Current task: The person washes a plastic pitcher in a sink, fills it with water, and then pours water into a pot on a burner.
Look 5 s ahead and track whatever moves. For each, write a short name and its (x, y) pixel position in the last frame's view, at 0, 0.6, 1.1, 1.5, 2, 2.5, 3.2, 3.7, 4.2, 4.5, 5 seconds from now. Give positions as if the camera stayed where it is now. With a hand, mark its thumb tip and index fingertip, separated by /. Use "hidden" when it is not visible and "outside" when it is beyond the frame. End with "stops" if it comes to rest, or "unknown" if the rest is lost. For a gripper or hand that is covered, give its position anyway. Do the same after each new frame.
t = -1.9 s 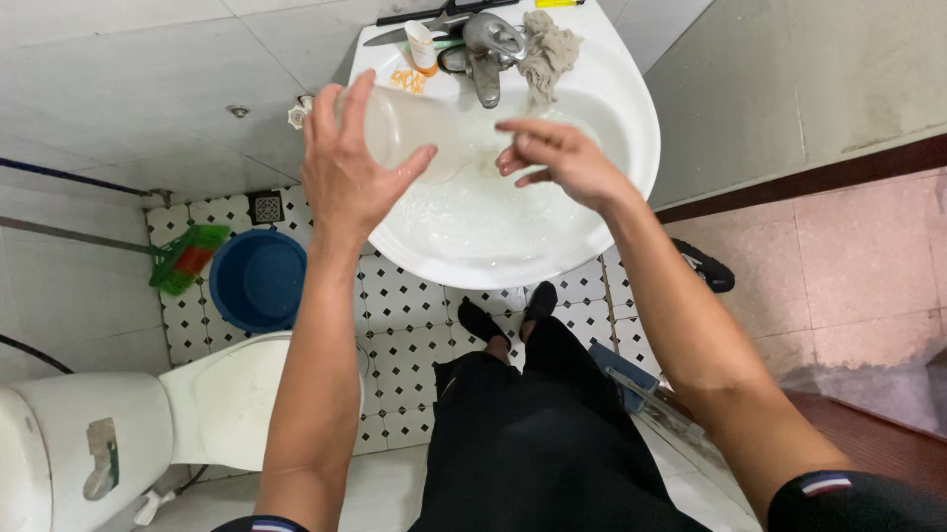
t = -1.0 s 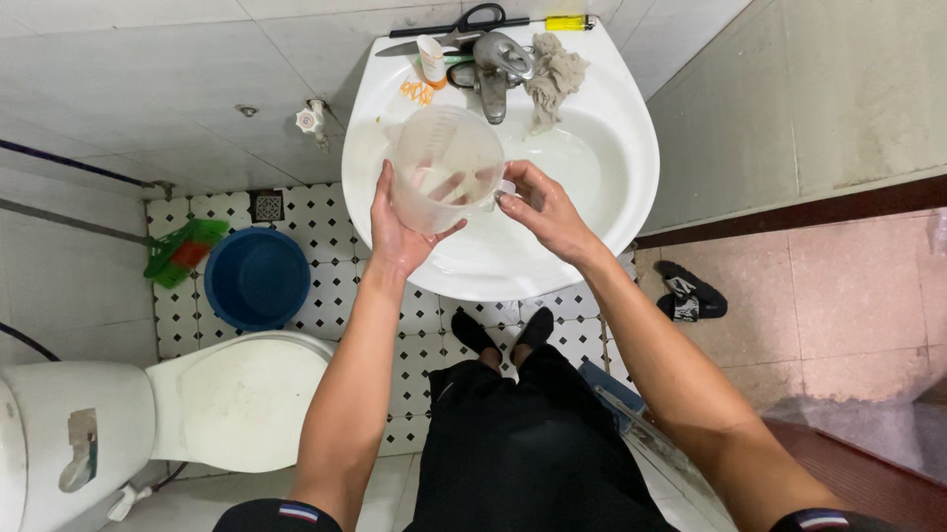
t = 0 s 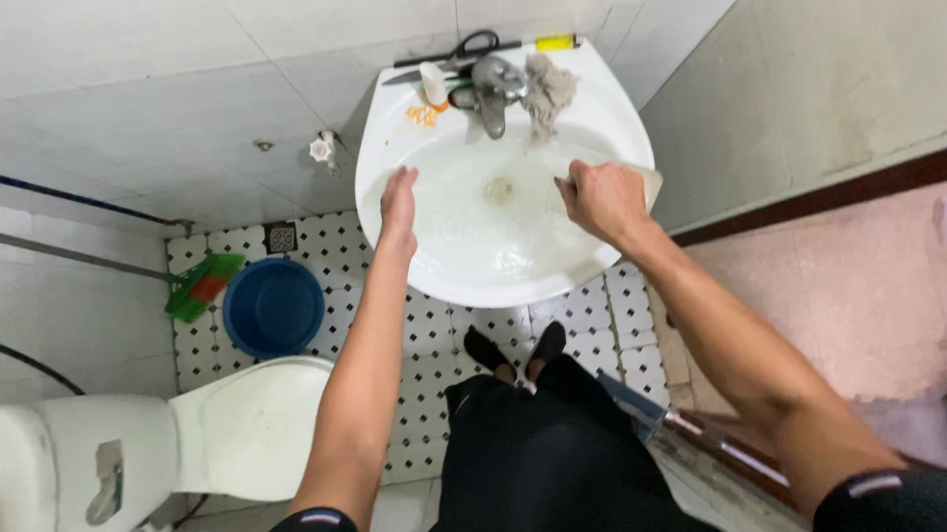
translucent plastic measuring pitcher: (629, 189) (584, 189) (584, 175) (649, 182) (902, 282) outside outside outside outside outside outside
left hand: (415, 169)/(406, 163) (494, 217)/(493, 216) (516, 190)/(517, 184) (524, 192)/(510, 185) (814, 215)/(818, 187) outside outside outside outside outside outside
right hand: (556, 180)/(578, 189) (597, 180)/(617, 197) (613, 168)/(618, 194) (663, 181)/(669, 207) (945, 305)/(921, 322) outside outside outside outside outside outside

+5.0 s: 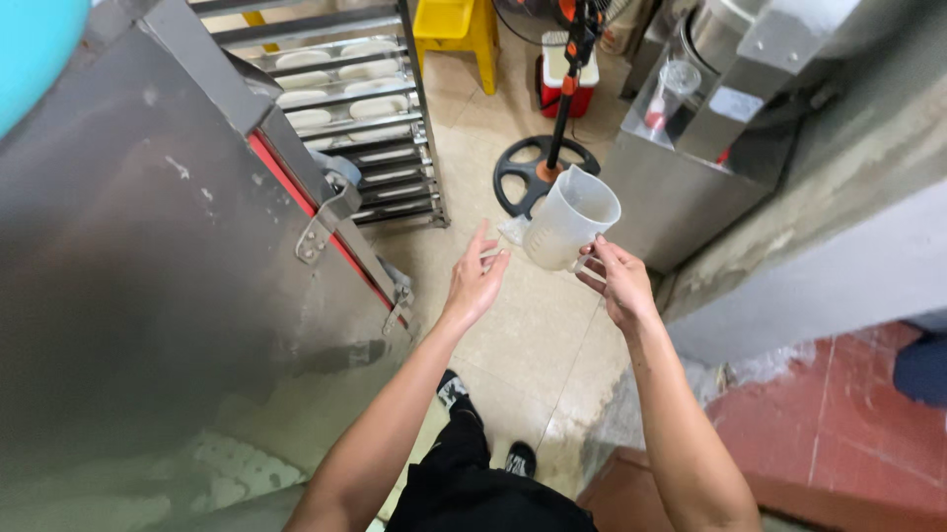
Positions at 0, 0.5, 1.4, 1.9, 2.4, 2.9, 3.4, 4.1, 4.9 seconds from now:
translucent plastic measuring pitcher: (570, 219) (515, 74) outside outside outside outside outside outside outside
metal baking rack with trays of dough: (348, 111) (348, 111) outside outside (244, 86) stops
left hand: (507, 251)/(481, 217) outside outside outside outside outside outside outside outside
right hand: (601, 238)/(588, 251) (543, 85)/(531, 101) outside outside outside outside outside outside outside

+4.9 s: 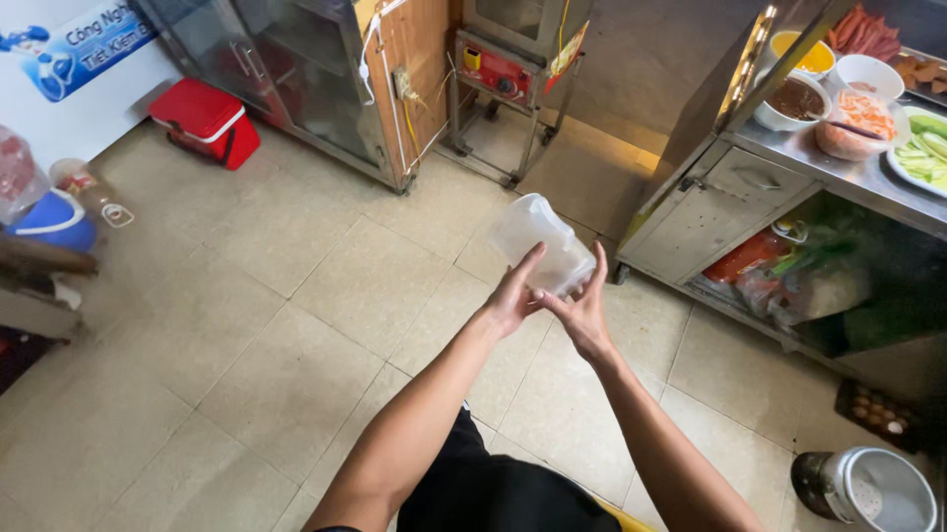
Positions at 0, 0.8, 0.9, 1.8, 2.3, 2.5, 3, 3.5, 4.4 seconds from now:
translucent plastic measuring pitcher: (543, 245) outside outside (681, 57) (721, 327) (728, 492) outside hidden hidden
left hand: (539, 249)/(552, 252) (514, 33)/(510, 45) (513, 17)/(509, 24) (666, 46)/(682, 72) (669, 327)/(741, 316) (670, 465)/(781, 472) outside outside unknown
right hand: (540, 289)/(600, 237) outside outside (703, 63)/(696, 74) (703, 362)/(688, 350) outside outside outside unknown

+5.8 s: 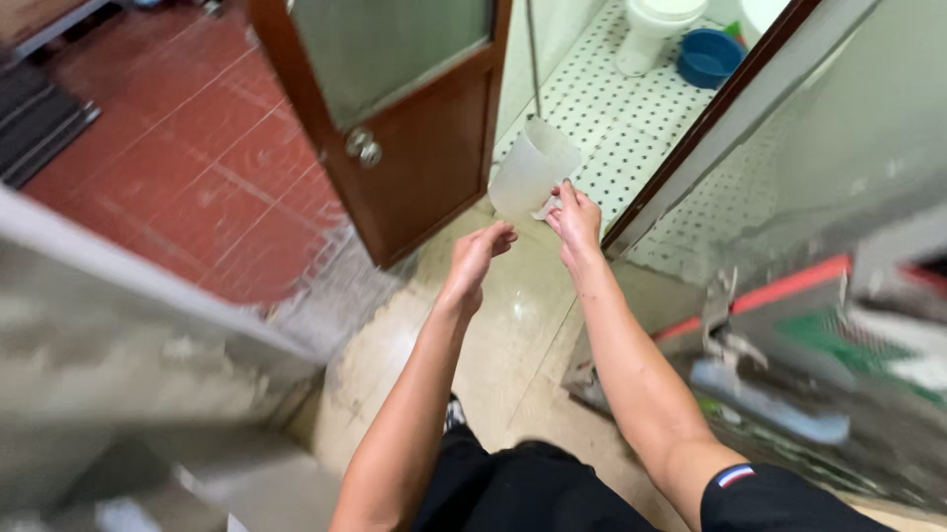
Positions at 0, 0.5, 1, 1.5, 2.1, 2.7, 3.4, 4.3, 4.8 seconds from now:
translucent plastic measuring pitcher: (533, 170) (617, 51) outside outside outside (816, 14) stops
left hand: (504, 224)/(515, 228) (607, 67)/(602, 77) outside/(706, 2) outside outside/(775, 17) (808, 13)/(784, 34) (810, 11)/(785, 31) outside outside
right hand: (566, 185)/(553, 195) (634, 65)/(622, 73) outside outside outside outside (854, 10)/(848, 20) (812, 4)/(784, 22) (811, 5)/(785, 21)

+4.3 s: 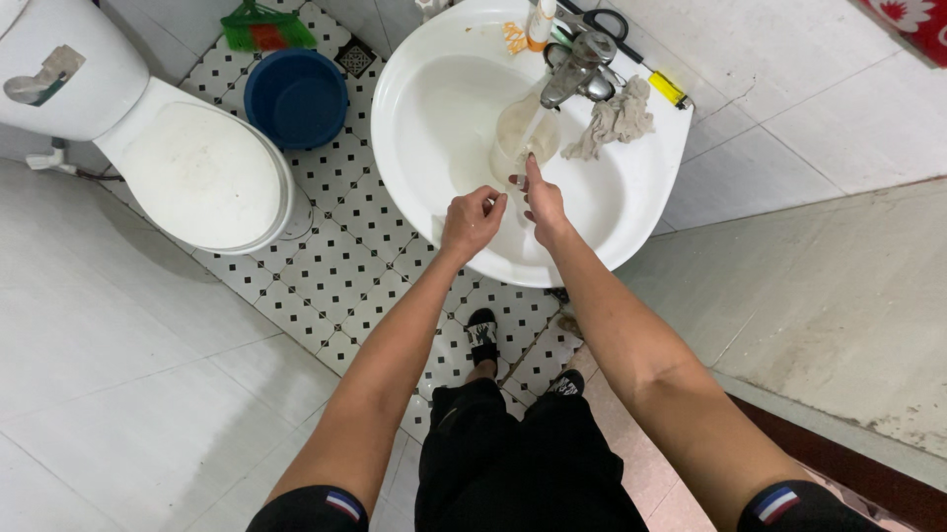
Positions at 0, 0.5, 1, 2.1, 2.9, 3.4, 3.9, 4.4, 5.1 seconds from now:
translucent plastic measuring pitcher: (525, 139) (527, 138) (526, 140) (527, 140) (527, 135) (525, 145) (527, 150) (533, 146) (587, 253)
left hand: (504, 197)/(496, 203) (511, 202)/(503, 208) (510, 206)/(503, 210) (502, 199)/(498, 210) (497, 178)/(492, 194) (551, 71)/(589, 24) (545, 96)/(601, 69) (490, 121)/(502, 98) (526, 220)/(543, 214)
right hand: (531, 159)/(513, 182) (530, 157)/(513, 181) (532, 159)/(524, 177) (534, 157)/(530, 180) (533, 157)/(529, 180) (533, 155)/(530, 181) (537, 158)/(531, 182) (545, 171)/(540, 189) (613, 288)/(596, 292)

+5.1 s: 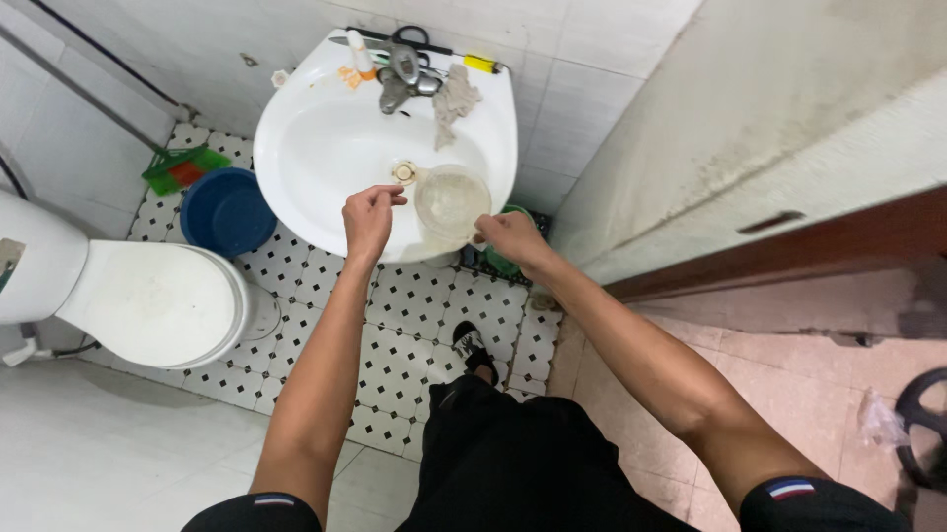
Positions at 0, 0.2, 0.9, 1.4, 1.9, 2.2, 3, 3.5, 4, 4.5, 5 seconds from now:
translucent plastic measuring pitcher: (451, 205) (505, 243) (826, 386) outside outside outside outside outside outside outside outside
left hand: (383, 196)/(401, 189) (424, 210)/(444, 198) (697, 360)/(718, 354) outside outside outside outside outside outside outside outside
right hand: (480, 222)/(478, 235) (541, 263)/(534, 275) (880, 429)/(847, 425) outside outside outside outside outside outside outside outside

